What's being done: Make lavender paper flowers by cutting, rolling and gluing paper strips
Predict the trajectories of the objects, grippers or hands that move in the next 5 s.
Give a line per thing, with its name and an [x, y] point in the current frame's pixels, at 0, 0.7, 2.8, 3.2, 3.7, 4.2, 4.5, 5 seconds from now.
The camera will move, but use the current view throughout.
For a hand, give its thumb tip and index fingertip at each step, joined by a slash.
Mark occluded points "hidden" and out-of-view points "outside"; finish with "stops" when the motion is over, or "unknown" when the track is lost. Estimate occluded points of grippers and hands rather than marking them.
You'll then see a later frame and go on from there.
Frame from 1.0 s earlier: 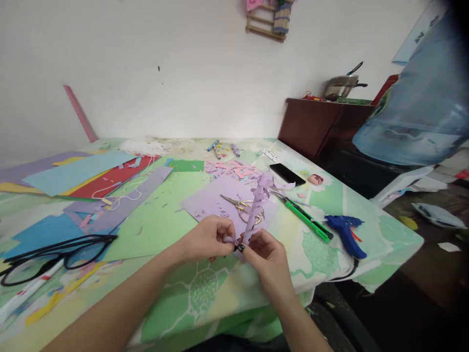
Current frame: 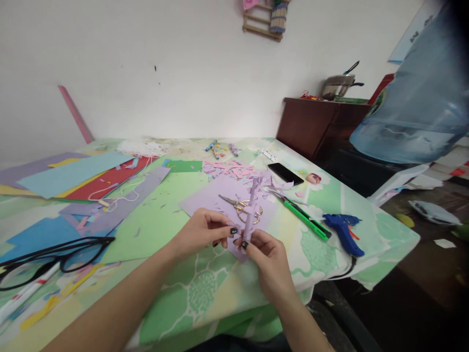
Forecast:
blue hot glue gun: [341, 229] [341, 229] hidden [311, 261] [286, 258] [285, 258] [284, 259] [288, 259]
left hand: [238, 232]/[236, 236] [242, 227]/[231, 227] [240, 233]/[237, 235] stops
right hand: [243, 242]/[239, 239] [235, 247]/[237, 237] unknown

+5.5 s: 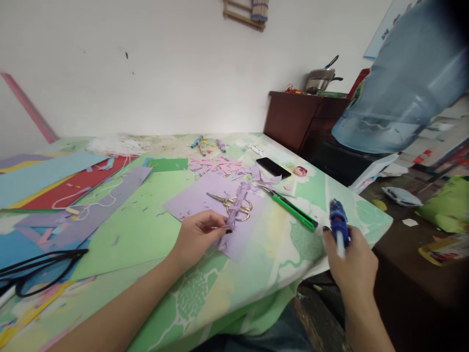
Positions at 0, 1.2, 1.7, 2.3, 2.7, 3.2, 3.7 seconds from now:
left hand: [229, 229]/[225, 229] [228, 224]/[218, 221] [228, 223]/[217, 222] [227, 221]/[219, 220] [226, 221]/[220, 213] [227, 222]/[219, 213] [227, 221]/[225, 219]
right hand: [325, 232]/[333, 232] [222, 244]/[224, 252] [222, 245]/[225, 254] [222, 244]/[226, 253] [223, 245]/[227, 254] [223, 244]/[225, 254] [224, 244]/[220, 253]

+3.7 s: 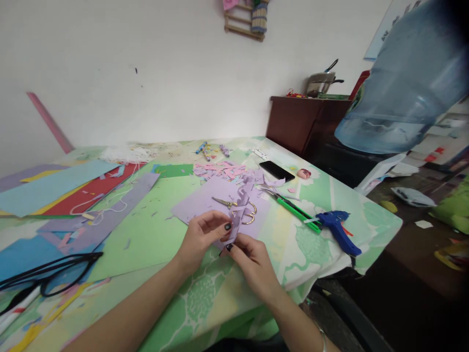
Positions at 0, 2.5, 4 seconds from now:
rolled lavender paper flower: [239, 211] [219, 220] [214, 221]
blue hot glue gun: [335, 227] [308, 280] [277, 272]
left hand: [233, 224]/[230, 223] [232, 235]/[232, 225] [234, 239]/[233, 227]
right hand: [230, 246]/[227, 256] [296, 292]/[282, 284] [269, 283]/[265, 278]

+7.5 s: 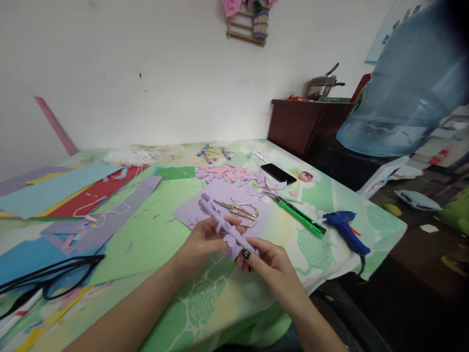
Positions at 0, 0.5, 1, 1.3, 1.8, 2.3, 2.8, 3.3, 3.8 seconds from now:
rolled lavender paper flower: [227, 225] [233, 223] [235, 230] [235, 231] [234, 232] [234, 233] [237, 221] [233, 225] [229, 227]
left hand: [236, 242]/[239, 221] [220, 225]/[217, 212] [230, 232]/[237, 228] [227, 230]/[232, 234] [227, 229]/[231, 236] [228, 229]/[231, 236] [212, 211]/[211, 212] [225, 219]/[224, 217] [222, 217]/[220, 213]
right hand: [244, 250]/[235, 246] [247, 245]/[241, 236] [245, 248]/[239, 237] [245, 249]/[238, 239] [245, 251]/[237, 242] [243, 251]/[236, 243] [250, 243]/[246, 232] [249, 249]/[244, 237] [242, 252]/[237, 247]

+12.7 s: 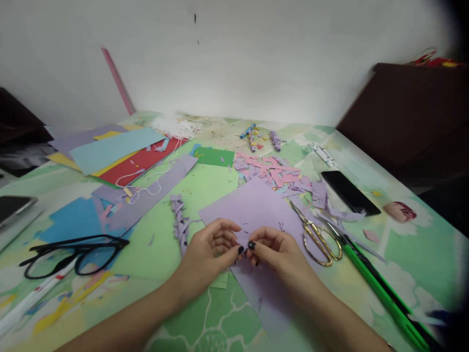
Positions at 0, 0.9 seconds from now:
left hand: [243, 246]/[240, 232] [206, 220]/[207, 228]

